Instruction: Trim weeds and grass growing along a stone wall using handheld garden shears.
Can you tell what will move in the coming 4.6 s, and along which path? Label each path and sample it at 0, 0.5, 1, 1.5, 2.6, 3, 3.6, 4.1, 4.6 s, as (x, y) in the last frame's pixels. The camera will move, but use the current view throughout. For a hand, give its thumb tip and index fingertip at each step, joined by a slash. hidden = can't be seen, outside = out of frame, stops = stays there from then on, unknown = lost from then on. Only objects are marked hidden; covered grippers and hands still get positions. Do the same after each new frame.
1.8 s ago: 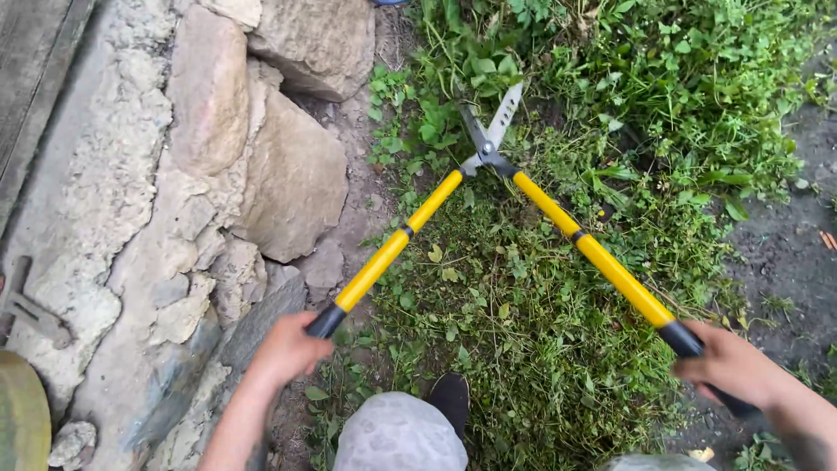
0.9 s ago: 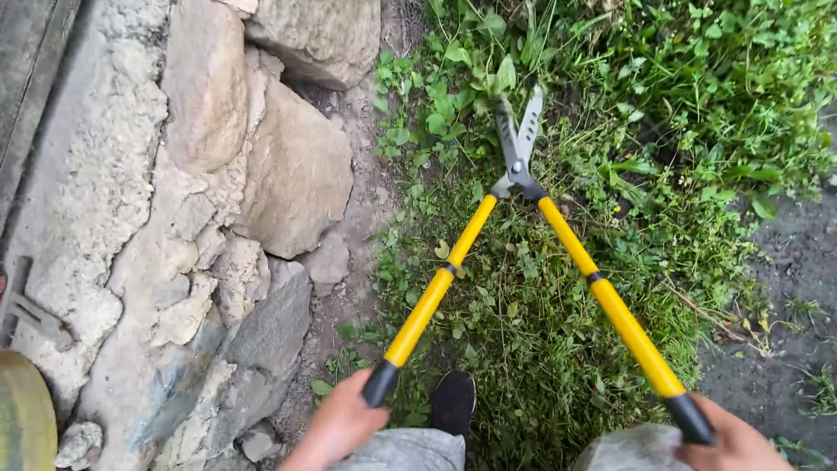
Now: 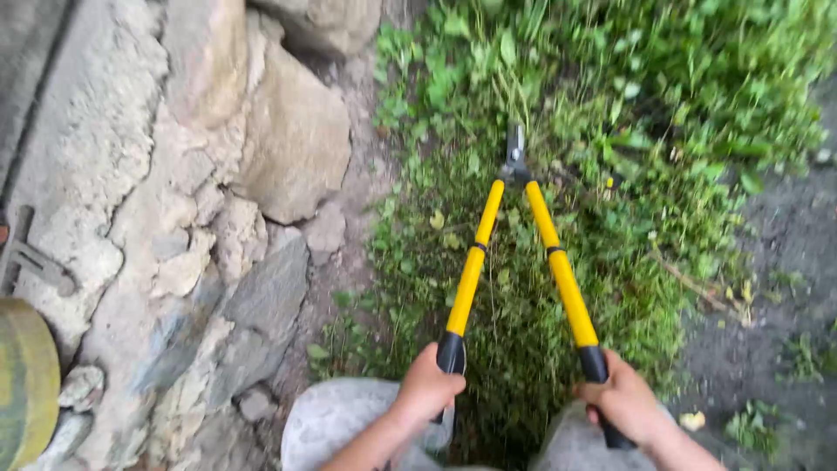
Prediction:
yellow-handled garden shears: (515, 164) (487, 126) (499, 109) (531, 111) (526, 76) (536, 45) outside (526, 28) outside
left hand: (457, 384)/(449, 365) (330, 313)/(331, 291) (478, 312)/(467, 303) (413, 337)/(409, 322) (460, 293)/(455, 277) (341, 231)/(343, 216) (387, 178)/(385, 167) (472, 243)/(466, 236) (525, 248)/(518, 231)
right hand: (575, 391)/(584, 367) (672, 333)/(673, 306) (567, 305)/(579, 284) (585, 374)/(596, 348) (570, 294)/(579, 268) (723, 289)/(709, 246) (650, 192)/(646, 175) (550, 227)/(560, 207) (663, 297)/(683, 276)

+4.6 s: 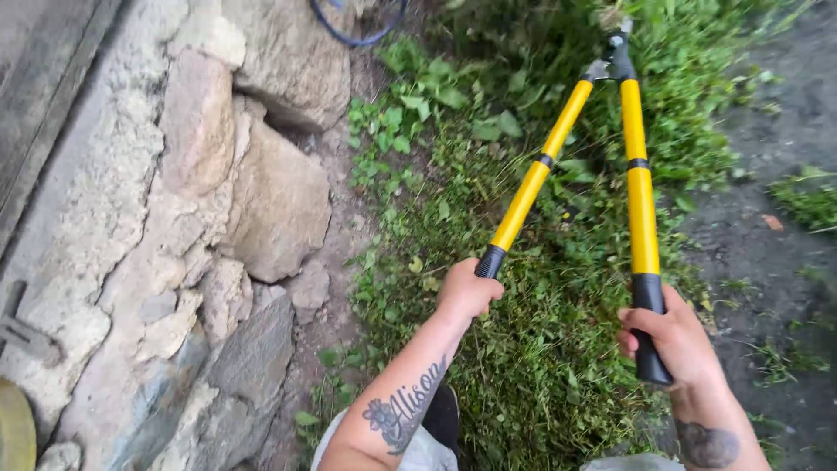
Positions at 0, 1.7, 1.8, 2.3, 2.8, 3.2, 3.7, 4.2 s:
yellow-handled garden shears: (615, 55) (529, 181) (495, 164) (455, 134) (442, 146) (408, 208) (439, 279) (409, 201)
left hand: (498, 291)/(490, 277) (315, 309)/(322, 283) (305, 313)/(308, 287) (369, 285)/(362, 273) (400, 332)/(394, 322) (339, 390)/(336, 385) outside (405, 383)/(400, 374)
right hand: (624, 317)/(636, 296) (762, 383)/(738, 325) (731, 351)/(710, 303) (586, 260)/(580, 239) (509, 315)/(512, 292) (586, 287)/(569, 260) (660, 370)/(638, 336) (528, 333)/(523, 311)

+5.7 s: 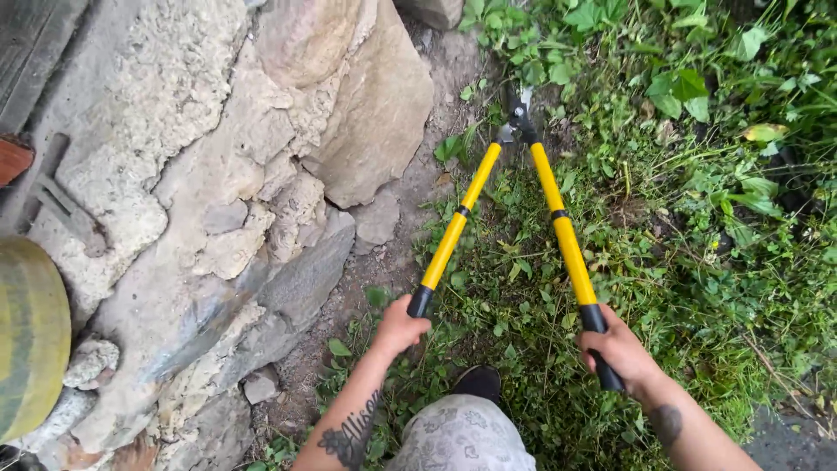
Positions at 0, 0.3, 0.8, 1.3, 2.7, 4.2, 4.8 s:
yellow-handled garden shears: (519, 120) (530, 92) (501, 132) (543, 48) (622, 151) (672, 38) (668, 31)
left hand: (428, 322)/(423, 305) (456, 304)/(450, 287) (391, 334)/(385, 320) (454, 267)/(443, 257) (402, 263)/(408, 246) (518, 243)/(509, 227) (456, 213)/(451, 205)
right hand: (577, 341)/(576, 308) (574, 310)/(578, 285) (633, 342)/(625, 306) (551, 271)/(559, 249) (772, 423)/(758, 371) (679, 270)/(684, 241) (737, 284)/(731, 257)

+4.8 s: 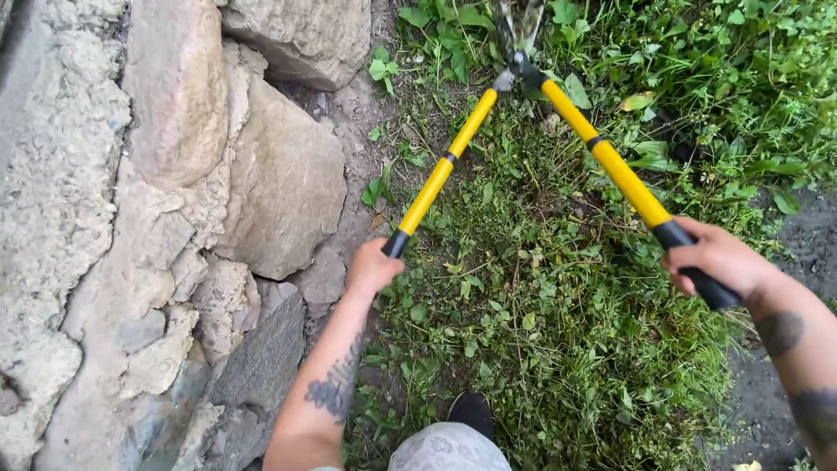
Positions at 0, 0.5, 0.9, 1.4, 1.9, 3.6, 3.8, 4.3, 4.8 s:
yellow-handled garden shears: (519, 65) (513, 25) (523, 34) (597, 102) (652, 131) (738, 213) (734, 205) (612, 353) (565, 333)
left hand: (399, 266)/(393, 259) (473, 242)/(463, 227) (437, 241)/(428, 224) (433, 282)/(431, 264) (494, 309)/(494, 294) (631, 447)/(617, 427) (624, 458)/(610, 435) outside outside
right hand: (660, 265)/(650, 239) (584, 220)/(584, 194) (635, 219)/(628, 196) (709, 349)/(698, 308) (659, 367)/(658, 334) outside/(763, 446) outside/(772, 462) unknown

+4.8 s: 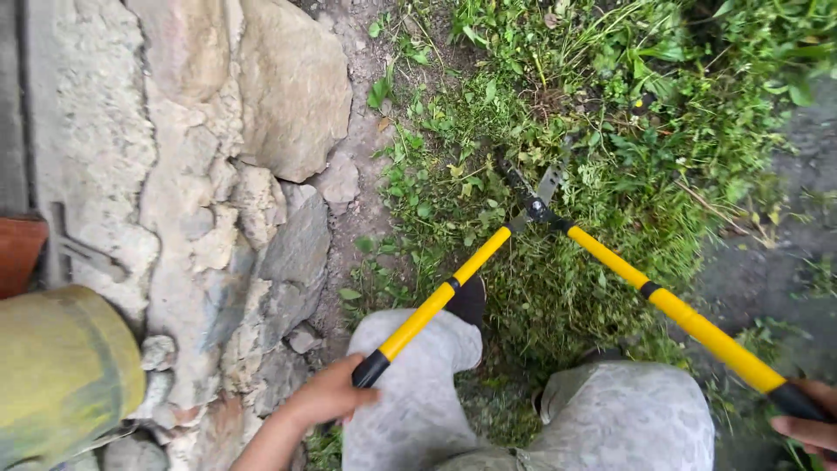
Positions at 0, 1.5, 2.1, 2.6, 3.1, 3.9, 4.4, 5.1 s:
yellow-handled garden shears: (538, 212) (522, 257) (579, 353) (434, 310) (413, 337) (464, 266) (460, 232) (466, 231)
left hand: (381, 399)/(367, 385) (429, 423)/(412, 397) outside/(361, 458) outside/(279, 454) outside (402, 433)/(392, 419) (468, 407)/(457, 399) (472, 404)/(462, 399)

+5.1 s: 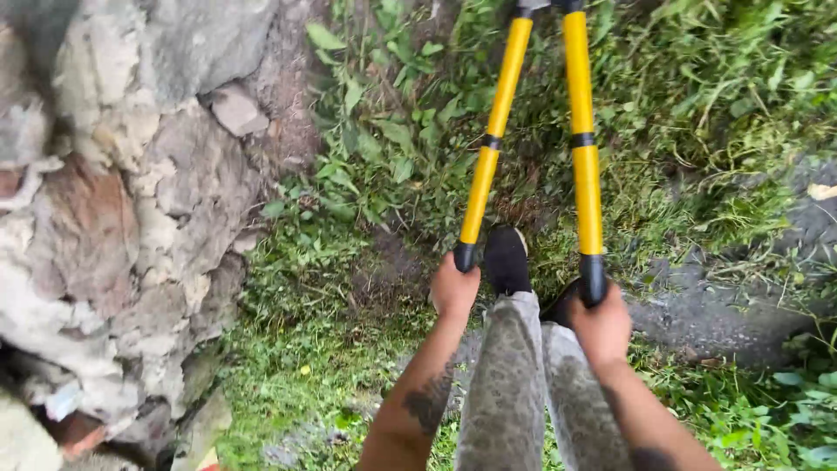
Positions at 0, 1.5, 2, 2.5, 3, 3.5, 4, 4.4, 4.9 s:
yellow-handled garden shears: (547, 3) (576, 251) (564, 273) outside outside outside hidden hidden outside
left hand: (472, 269)/(457, 262) (331, 399)/(330, 373) outside outside outside outside outside unknown
right hand: (579, 299)/(604, 288) outside outside outside outside outside outside outside outside

